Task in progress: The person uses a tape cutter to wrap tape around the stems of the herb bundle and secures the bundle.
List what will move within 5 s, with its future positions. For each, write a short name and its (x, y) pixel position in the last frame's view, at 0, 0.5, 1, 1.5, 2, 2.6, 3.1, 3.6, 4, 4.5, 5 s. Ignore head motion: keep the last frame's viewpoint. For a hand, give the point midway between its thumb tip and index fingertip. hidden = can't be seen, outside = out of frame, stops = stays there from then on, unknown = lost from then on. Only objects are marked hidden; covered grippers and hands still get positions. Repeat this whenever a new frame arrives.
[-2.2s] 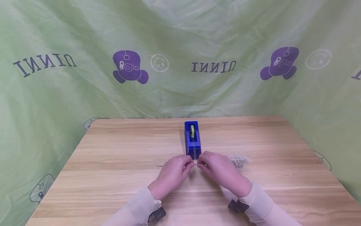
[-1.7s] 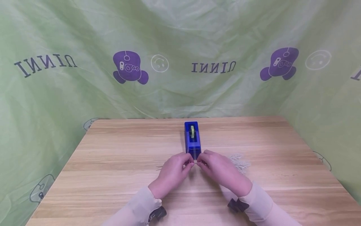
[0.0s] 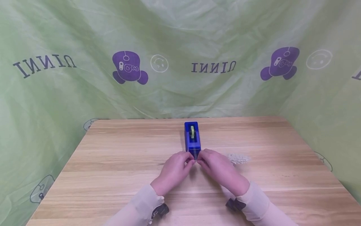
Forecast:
left hand: (194, 163) (192, 162) (192, 162) (192, 161) (192, 160) (192, 159) (192, 158) (192, 157) (190, 151) (190, 148) (190, 148)
right hand: (199, 163) (198, 162) (198, 162) (198, 161) (198, 160) stops

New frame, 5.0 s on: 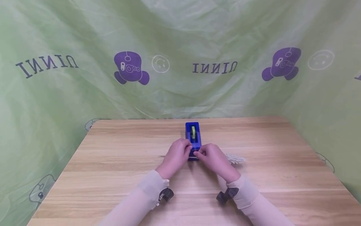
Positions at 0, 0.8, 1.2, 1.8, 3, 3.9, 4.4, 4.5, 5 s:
dried herb bundle with pale flowers: (232, 160) (233, 157) (233, 157) (232, 157) (231, 155) (233, 152) stops
left hand: (192, 148) (192, 148) (192, 148) (192, 148) (191, 146) (192, 157) stops
right hand: (198, 158) (198, 157) (198, 157) (198, 157) (195, 157) (197, 154) (198, 149) (197, 151) (196, 157)

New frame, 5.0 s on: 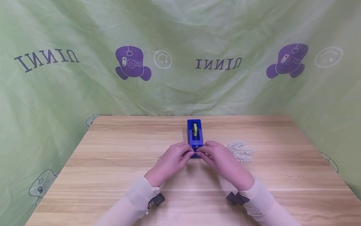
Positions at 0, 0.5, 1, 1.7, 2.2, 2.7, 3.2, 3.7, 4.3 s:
right hand: (198, 155) (197, 155) (198, 155) (198, 156) (198, 156) (198, 156) (198, 156) (197, 156) (204, 162)

